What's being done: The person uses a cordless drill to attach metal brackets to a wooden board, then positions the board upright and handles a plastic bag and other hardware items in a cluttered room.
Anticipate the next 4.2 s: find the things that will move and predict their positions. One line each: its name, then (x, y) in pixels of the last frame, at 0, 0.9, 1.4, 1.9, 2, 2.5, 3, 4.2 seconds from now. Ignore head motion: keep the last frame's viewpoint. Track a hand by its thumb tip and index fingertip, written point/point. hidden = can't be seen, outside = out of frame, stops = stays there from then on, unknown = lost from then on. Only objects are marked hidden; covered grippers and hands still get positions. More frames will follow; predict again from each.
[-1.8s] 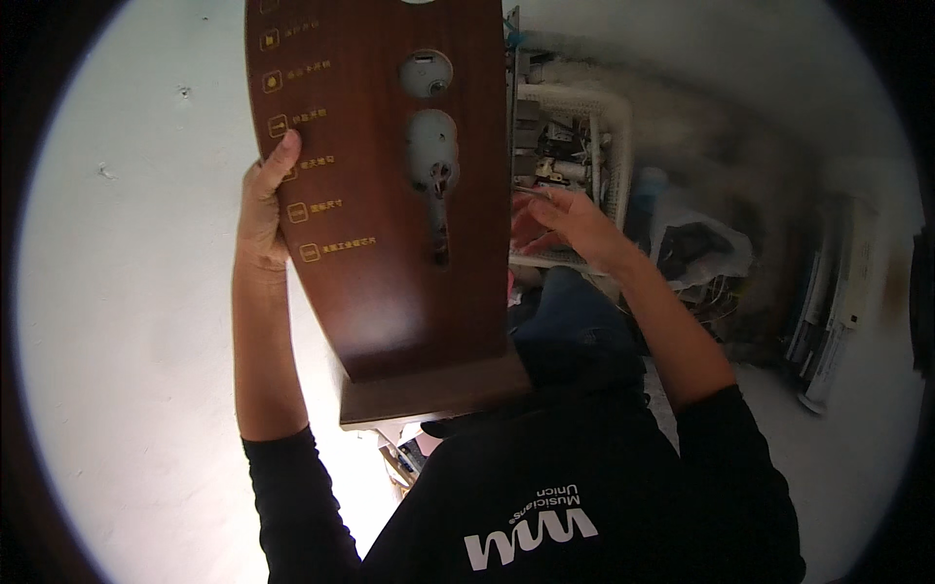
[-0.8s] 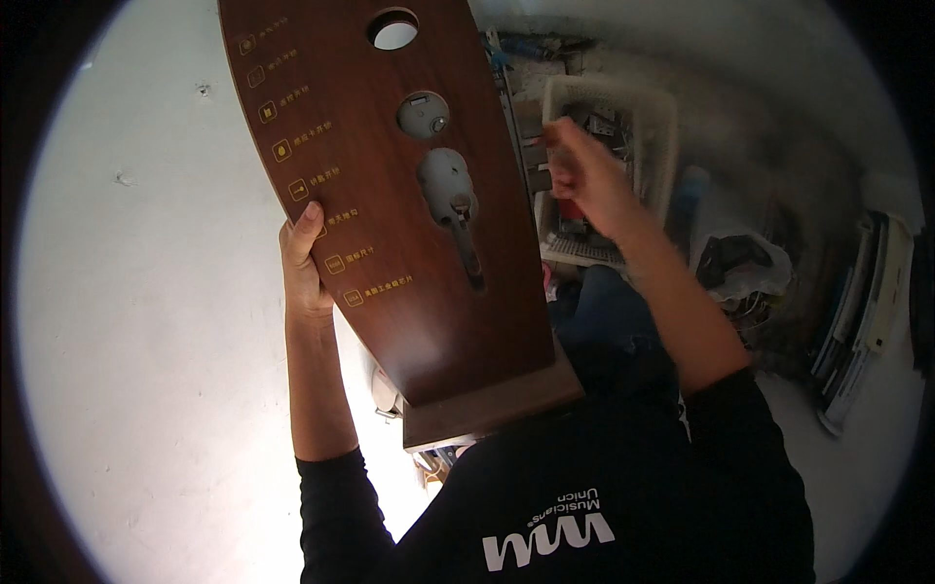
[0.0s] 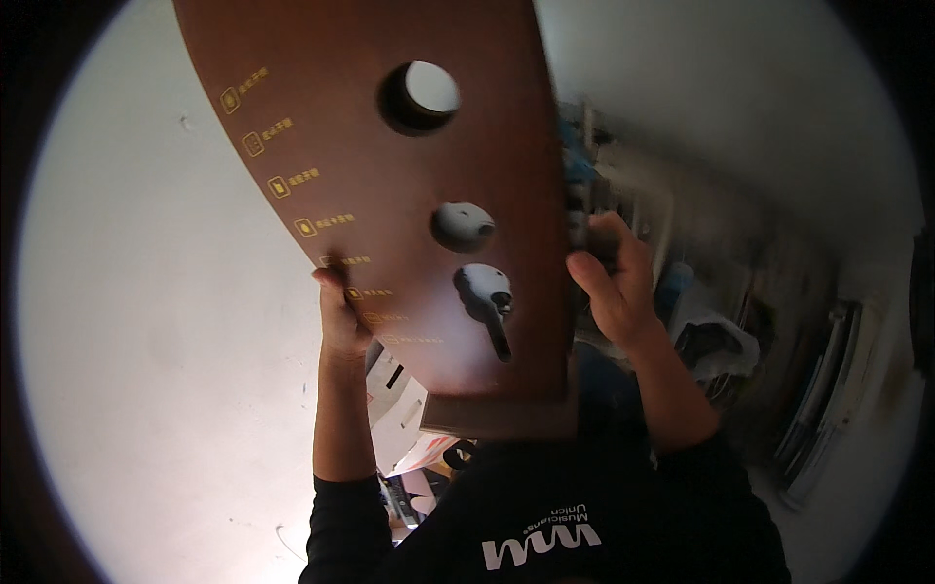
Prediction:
brown wooden display board: (409, 182) (385, 212) (361, 187) (341, 194) (354, 188) (364, 191) (422, 194) (342, 288)
metal mortise lock body: (574, 219) (481, 178) (483, 175) (495, 162) (515, 151) (487, 194) (544, 203) (381, 262)
left hand: (311, 277)/(354, 228) (294, 247)/(326, 222) (289, 268)/(322, 231) (198, 190)/(253, 159) (210, 150)/(258, 135) (194, 168)/(241, 146) (212, 172)/(267, 146) (189, 268)/(226, 232)
right hand: (568, 255)/(573, 245) (468, 132)/(485, 161) (472, 148)/(496, 175) (503, 147)/(517, 181) (515, 137)/(532, 176) (560, 135)/(550, 170) (603, 163)/(578, 163) (435, 213)/(456, 227)

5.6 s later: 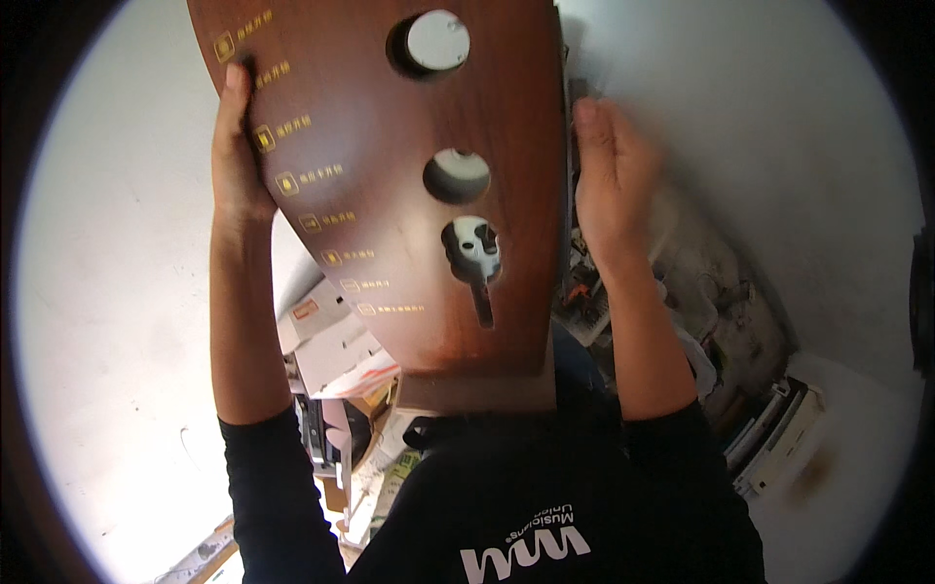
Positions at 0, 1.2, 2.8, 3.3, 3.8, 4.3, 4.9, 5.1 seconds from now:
brown wooden display board: (409, 146) (353, 136) (334, 103) (344, 153) (309, 184) (332, 221) (386, 220) (380, 189)
metal mortise lock body: (570, 161) (505, 151) (463, 260) (537, 142) (379, 230) (412, 213) (436, 198) (485, 158)
left hand: (232, 67)/(276, 51) (193, 113)/(233, 89) (152, 156)/(198, 108) (144, 139)/(180, 109) (153, 155)/(182, 129) (153, 145)/(195, 110) (252, 98)/(277, 97) (254, 90)/(267, 95)
right hand: (578, 102)/(570, 137) (515, 141)/(533, 174) (593, 157)/(581, 188) (569, 109)/(558, 152) (439, 112)/(429, 108) (499, 118)/(503, 119) (496, 158)/(481, 164) (503, 149)/(503, 179)

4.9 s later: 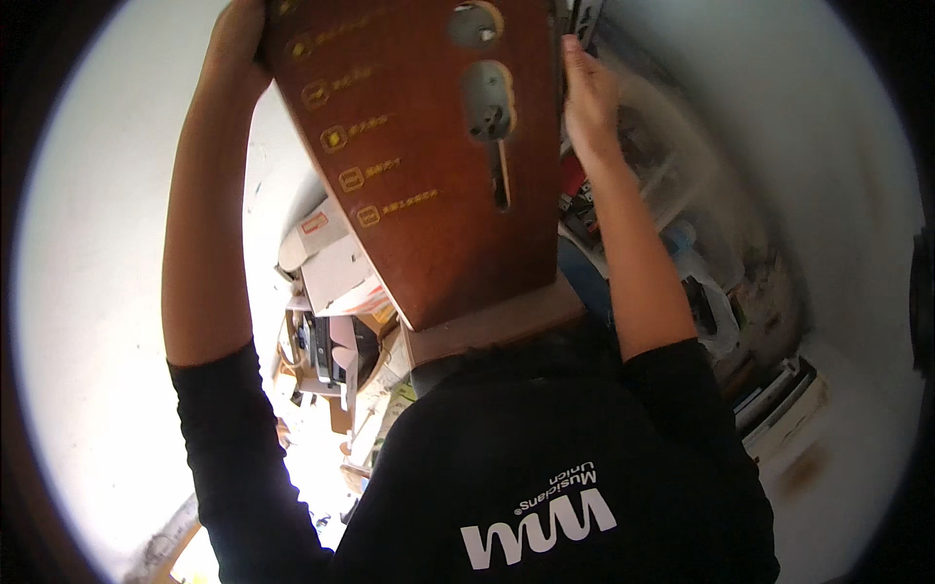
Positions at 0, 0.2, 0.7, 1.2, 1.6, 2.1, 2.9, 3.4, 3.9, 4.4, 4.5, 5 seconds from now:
brown wooden display board: (431, 102) (429, 64) (443, 39) (448, 39) (473, 26) outside (381, 136) (358, 220) (335, 251) (300, 294) (301, 294) (324, 285)
metal mortise lock body: (489, 88) (558, 50) (586, 41) (605, 48) (633, 51) outside (444, 92) (384, 180) (326, 223) (317, 275) (321, 274) (358, 290)
left hand: outside outside (347, 60)/(344, 60) (382, 77)/(367, 64) (368, 76)/(374, 52) (277, 64)/(346, 23) (354, 174)/(414, 133) (353, 247)/(392, 205) (344, 266)/(371, 233) (305, 312)/(294, 315) (317, 306)/(287, 301) (330, 326)/(322, 314)
right hand: (570, 52)/(545, 61) (585, 42)/(573, 78) (603, 29)/(591, 67) (622, 48)/(614, 74) (644, 40)/(644, 66) (586, 43)/(656, 86) (469, 110)/(530, 103) (403, 193)/(439, 172) (343, 225)/(351, 206) (329, 267)/(328, 251) (332, 271)/(333, 255) (400, 275)/(410, 267)

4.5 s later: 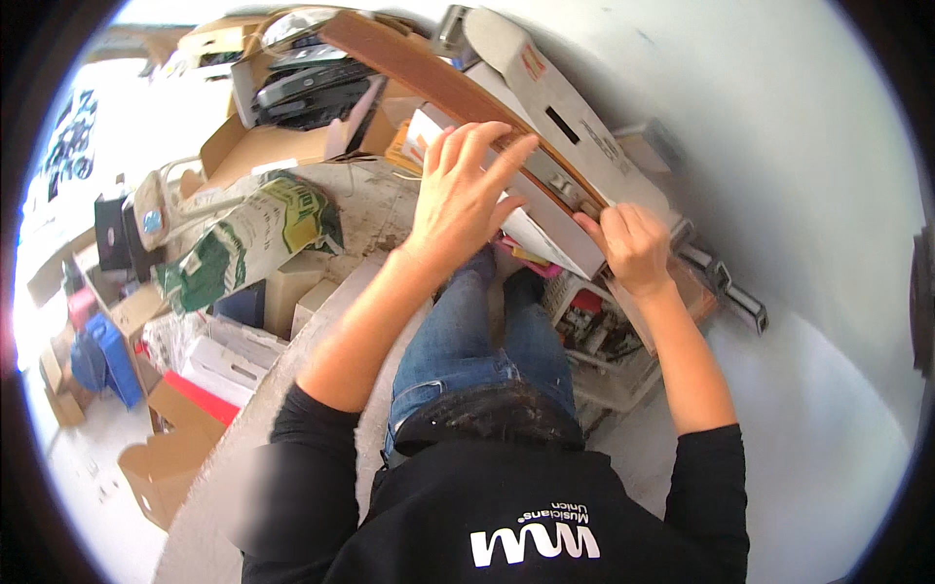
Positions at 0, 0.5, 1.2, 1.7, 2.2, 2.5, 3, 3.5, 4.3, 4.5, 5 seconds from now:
brown wooden display board: (504, 128) (554, 190) (565, 250) (527, 218) (519, 219) (522, 220) (528, 224) (590, 246) (680, 326) (674, 320) (674, 319)
metal mortise lock body: (562, 187) (555, 262) (579, 303) (577, 302) (563, 300) (559, 298) (559, 306) (575, 311) (629, 256) (621, 260) (617, 275)
left hand: (515, 193)/(528, 142) (475, 213)/(499, 201) (498, 289)/(513, 277) (473, 285)/(521, 254) (447, 259)/(503, 225) (448, 257)/(501, 221) (445, 255)/(499, 218) (540, 313)/(540, 273) (596, 256)/(606, 232) (591, 258)/(608, 239) (593, 274)/(611, 255)
right hand: (577, 218)/(612, 233) (585, 318)/(594, 327) (530, 301)/(501, 311) (523, 265)/(500, 275) (518, 270)/(498, 277) (511, 276)/(499, 283) (513, 309)/(502, 321) (500, 290)/(484, 293) (667, 332)/(662, 336) (692, 304)/(689, 320) (687, 271)/(686, 286)

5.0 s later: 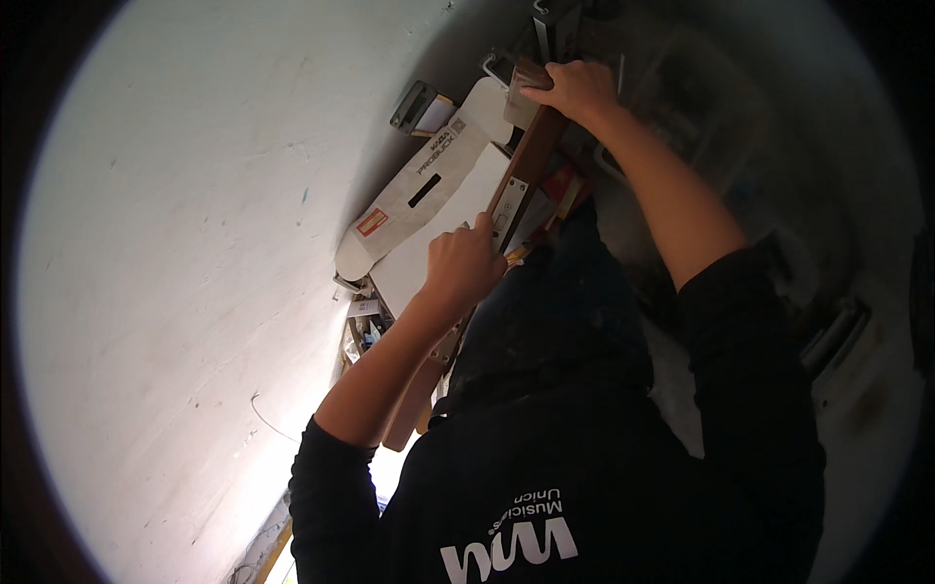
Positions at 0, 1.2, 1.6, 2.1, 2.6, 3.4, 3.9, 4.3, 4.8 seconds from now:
brown wooden display board: (511, 197) (482, 272) (463, 246) (343, 217) (378, 204) (352, 301) (370, 304) stops
metal mortise lock body: (504, 219) (353, 450) (378, 451) (400, 445) (417, 444) (492, 481) (488, 433) (498, 385) (505, 401)
green and white woven sack: (492, 435) (492, 435) (492, 435) (492, 435) (492, 435) (492, 435) (483, 449) (479, 389) (499, 404)
left hand: (495, 253)/(478, 232) (336, 470)/(333, 455) (366, 472)/(365, 460) (399, 467)/(402, 461) (422, 460)/(430, 457) (488, 491)/(502, 493) (480, 414)/(485, 410) (479, 376)/(485, 375) (495, 384)/(501, 391)
right hand: (523, 91)/(552, 78) (499, 265)/(451, 236) (463, 251)/(436, 232) (347, 214)/(323, 195) (386, 183)/(361, 170) (327, 318)/(326, 312) (455, 470)/(463, 473) (478, 423)/(481, 424) (469, 417)/(457, 406)

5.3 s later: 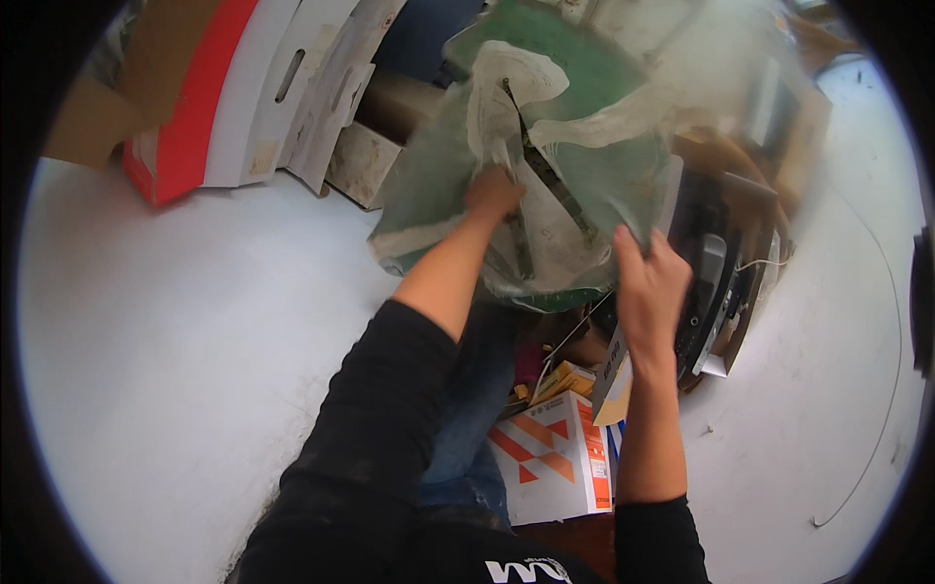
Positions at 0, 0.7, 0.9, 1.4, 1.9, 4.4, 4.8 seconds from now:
brown wooden display board: (577, 543) (577, 543) (577, 543) (577, 543) (577, 543) (339, 527) (346, 501)
green and white woven sack: (533, 168) (507, 168) (491, 167) (457, 150) (486, 562) hidden hidden
left hand: (522, 189)/(505, 184) (532, 167)/(525, 170) (514, 163)/(512, 166) (443, 58)/(440, 54) (653, 524)/(680, 542) (314, 539)/(307, 543) (311, 518)/(304, 522)
right hand: (620, 232)/(623, 237) (566, 278)/(581, 283) (567, 274)/(583, 288) (564, 484)/(573, 465) (392, 563)/(395, 557) (310, 509)/(323, 507) (306, 492)/(316, 496)

